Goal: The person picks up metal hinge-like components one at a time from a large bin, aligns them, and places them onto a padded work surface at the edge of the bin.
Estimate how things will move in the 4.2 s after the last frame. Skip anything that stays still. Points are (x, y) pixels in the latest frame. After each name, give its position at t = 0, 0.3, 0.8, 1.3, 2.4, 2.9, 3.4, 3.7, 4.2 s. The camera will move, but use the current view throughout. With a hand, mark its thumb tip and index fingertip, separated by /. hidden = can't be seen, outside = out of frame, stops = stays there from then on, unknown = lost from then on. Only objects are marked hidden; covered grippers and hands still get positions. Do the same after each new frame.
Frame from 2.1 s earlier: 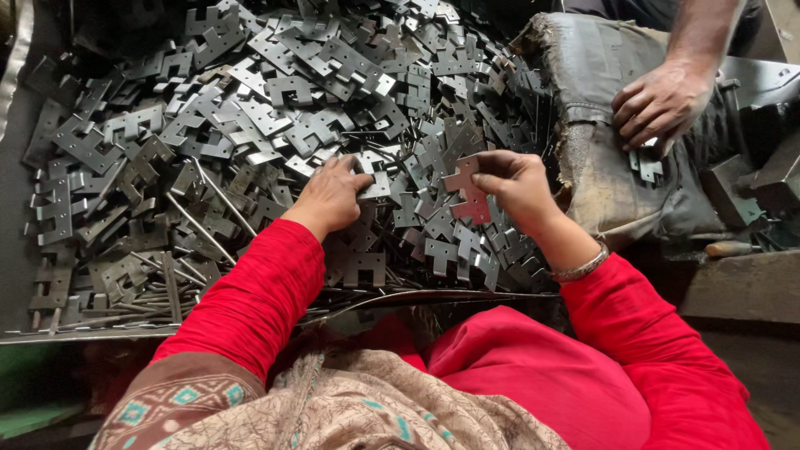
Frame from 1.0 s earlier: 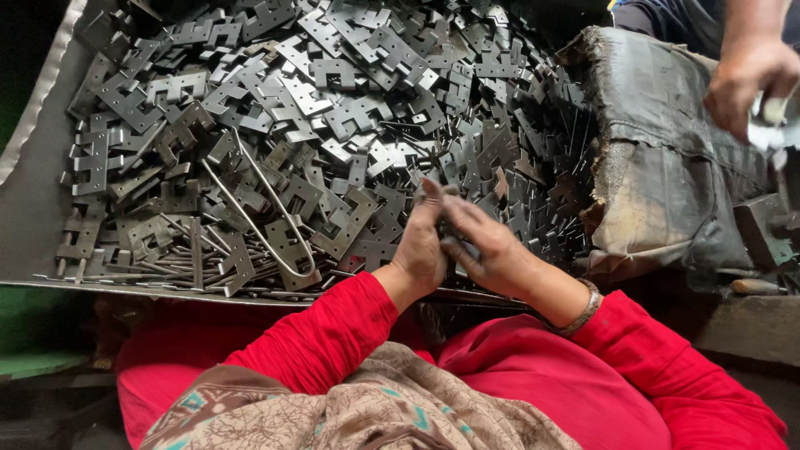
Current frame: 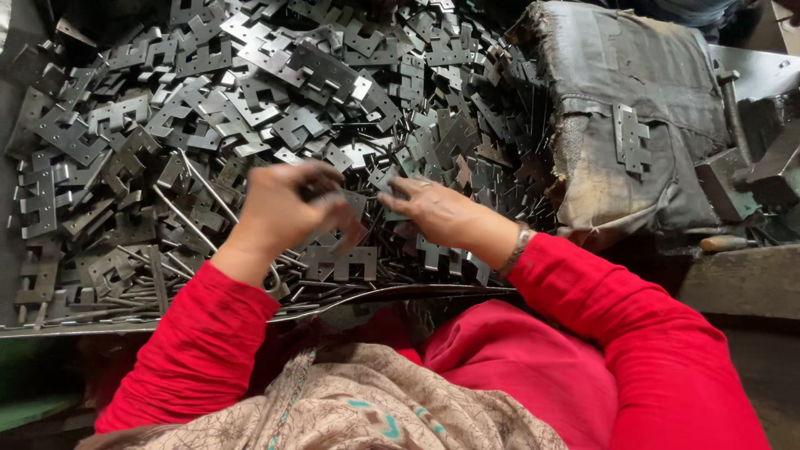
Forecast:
notched steel hinge leaf: (330, 200) (300, 156) (461, 197) (475, 182) (657, 111) (637, 145) stops
notched steel hinge leaf: hidden hidden (388, 191) (363, 161) (653, 108) (627, 127) stops
notched steel hinge leaf: hidden hidden hidden hidden (352, 197) (299, 185) (417, 154) (448, 149) (453, 149)
notched steel hinge leaf: hidden hidden hidden hidden hidden hidden (374, 184) (316, 158) (437, 159)
left hand: (339, 206)/(339, 183) (310, 185)/(314, 143) (374, 191)/(378, 187) (364, 161)/(369, 158) (355, 205)/(355, 195) (284, 139)/(302, 132) (364, 200)/(371, 192) (339, 153)/(352, 154) (408, 198)/(396, 169)
right hand: (425, 217)/(378, 191) (413, 229)/(399, 207) (470, 193)/(477, 178) (484, 180)/(493, 165) (652, 145)/(665, 108) (377, 182)/(377, 134) (433, 126)/(419, 126) (454, 155)/(449, 128) (466, 168)/(455, 135)

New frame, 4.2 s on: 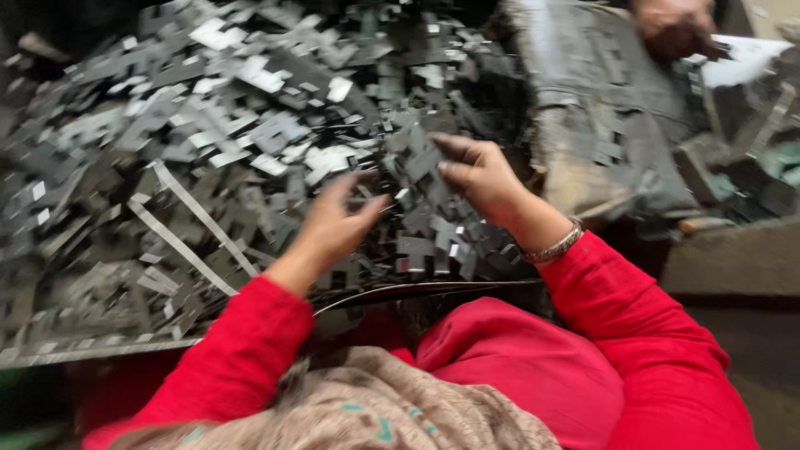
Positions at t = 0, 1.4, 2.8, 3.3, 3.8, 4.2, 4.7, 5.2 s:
notched steel hinge leaf: (422, 153) (647, 138) (647, 138) (647, 138) (647, 138) (647, 138) hidden hidden
notched steel hinge leaf: (410, 162) (633, 139) (633, 139) (633, 139) (633, 139) (633, 139) hidden hidden
notched steel hinge leaf: hidden (444, 170) (464, 168) (436, 184) (469, 139) (578, 110) (596, 122) (593, 119)
notched steel hinge leaf: hidden hidden (327, 174) (305, 211) (453, 140) (557, 117) (574, 128) (570, 127)
notched steel hinge leaf: hidden hidden hidden hidden hidden (362, 213) (366, 228) (260, 213)
left hand: (385, 203)/(371, 175) (310, 190)/(312, 169) (322, 199)/(323, 204) (305, 179)/(316, 172) (388, 221)/(376, 169) (375, 235)/(358, 189) (341, 214)/(339, 209) (271, 236)/(260, 204)
right hand: (440, 170)/(428, 138) (435, 234)/(424, 219) (480, 179)/(481, 152) (446, 186)/(439, 156) (489, 161)/(482, 129) (570, 143)/(578, 103) (602, 140)/(616, 136) (599, 153)/(608, 138)

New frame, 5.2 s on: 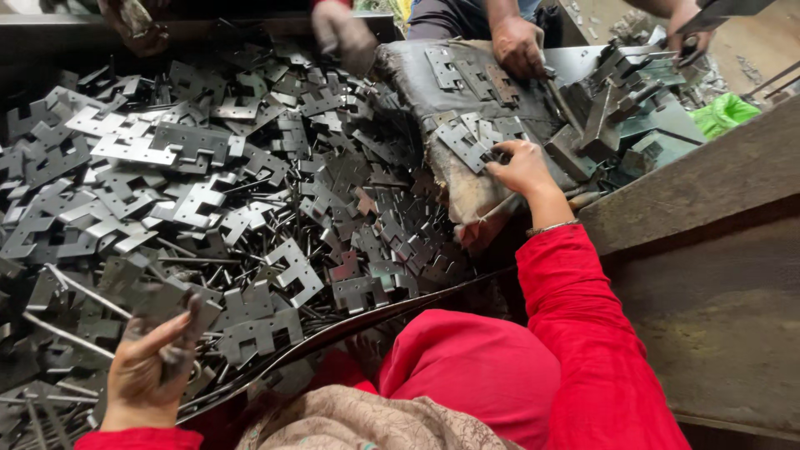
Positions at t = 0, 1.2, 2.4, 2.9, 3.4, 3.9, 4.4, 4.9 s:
notched steel hinge leaf: (462, 145) (457, 135) (455, 124) (452, 137) stops
notched steel hinge leaf: (162, 294) (109, 358) (118, 361) (192, 320) (175, 280) (189, 258) (184, 274) (244, 309)
left hand: (180, 315)/(161, 284) (146, 344)/(150, 338) (156, 345)/(155, 341) (208, 318)/(196, 302) (223, 274)/(236, 261) (239, 261)/(246, 255) (216, 261)/(222, 260) (267, 288)/(252, 256)
right hand: (491, 163)/(496, 149) (493, 162)/(493, 133) (454, 143)/(462, 132) (378, 187)/(378, 171) (332, 228)/(294, 198) (367, 221)/(343, 213) (360, 238)/(350, 209) (343, 210)/(342, 195)

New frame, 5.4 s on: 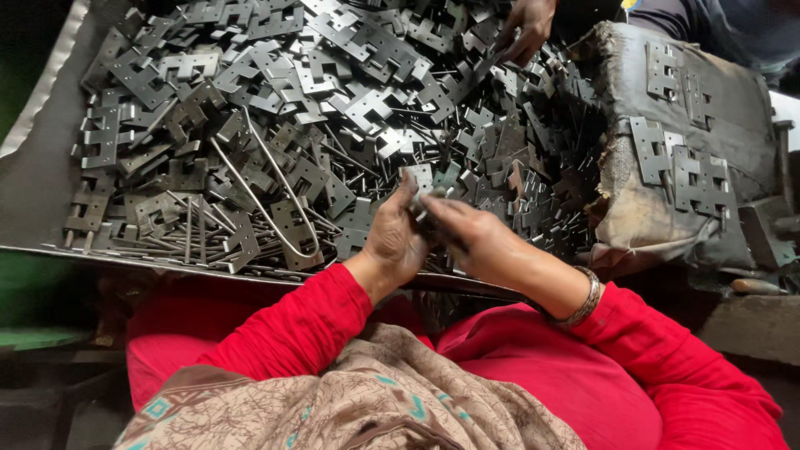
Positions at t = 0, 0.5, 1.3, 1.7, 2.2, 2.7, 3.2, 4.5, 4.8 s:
notched steel hinge leaf: (419, 188) (572, 146) (707, 156) (707, 156) (707, 156) hidden hidden hidden hidden
notched steel hinge leaf: (438, 210) (567, 167) (721, 164) (721, 164) (721, 164) hidden hidden hidden hidden
notched steel hinge leaf: (430, 198) (431, 192) (383, 100) (391, 157) (412, 188) (425, 205) (524, 144) hidden hidden
notched steel hinge leaf: hidden hidden hidden (509, 173) (514, 203) (450, 184) (540, 156) hidden hidden
left hand: (402, 175)/(434, 193) (440, 225)/(441, 156) (376, 127)/(367, 108) (415, 161)/(407, 157) (421, 195)/(417, 191) (405, 154)/(442, 158) (398, 232)/(408, 182) (412, 178)/(423, 168) (440, 181)/(451, 174)
right hand: (443, 237)/(430, 191) (585, 172)/(586, 142) (618, 146)/(621, 127) (505, 181)/(522, 174) (537, 206)/(529, 173) (466, 219)/(464, 185) (567, 177)/(564, 143) (588, 211)/(597, 184) (644, 379)/(640, 369)

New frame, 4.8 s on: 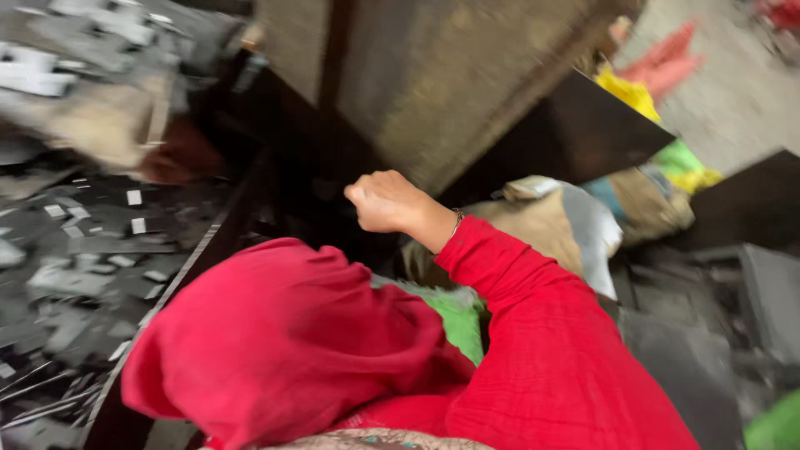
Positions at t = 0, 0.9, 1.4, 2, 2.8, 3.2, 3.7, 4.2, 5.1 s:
notched steel hinge leaf: (26, 447) (16, 435) outside outside outside (14, 292) outside hidden hidden
notched steel hinge leaf: hidden hidden hidden hidden hidden hidden outside outside (39, 271)
left hand: (8, 403)/(9, 377) (23, 377)/(25, 348) outside outside outside outside outside outside (29, 411)/outside
right hand: (371, 209)/(365, 206) (333, 211)/(322, 190) (126, 254)/(85, 237) (22, 228)/outside (4, 396)/outside (47, 292)/outside (208, 1)/outside outside (11, 240)/(1, 240)

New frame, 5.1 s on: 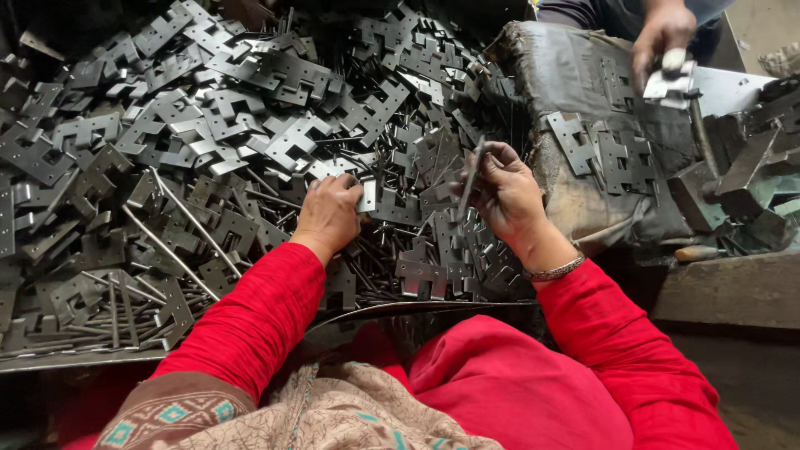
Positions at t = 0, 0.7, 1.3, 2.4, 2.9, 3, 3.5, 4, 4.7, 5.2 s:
notched steel hinge leaf: (471, 179) (409, 200) (377, 220) hidden hidden hidden hidden hidden hidden hidden
notched steel hinge leaf: (364, 196) (365, 231) (361, 217) hidden hidden hidden hidden hidden hidden hidden
notched steel hinge leaf: hidden hidden hidden (286, 190) (355, 231) (350, 225) (316, 232) (421, 184) (669, 129) hidden
notched steel hinge leaf: hidden hidden hidden (454, 226) (450, 220) (457, 212) (427, 209) (442, 183) (674, 128) hidden
left hand: (359, 212)/(358, 196) (350, 191)/(375, 183) (329, 188)/(383, 189) (278, 166)/(287, 165) (337, 227)/(342, 225) (336, 224)/(342, 216) (312, 197)/(326, 186) (398, 239)/(395, 203) (334, 274)/(330, 239) (332, 280)/(332, 254)
right hand: (491, 158)/(486, 153) (422, 220)/(400, 172) (377, 270)/(367, 223) (453, 239)/(478, 223) (463, 208)/(458, 200) (484, 194)/(477, 189) (429, 210)/(430, 167) (459, 201)/(445, 166) (665, 156)/(675, 123) (551, 146)/(584, 132)

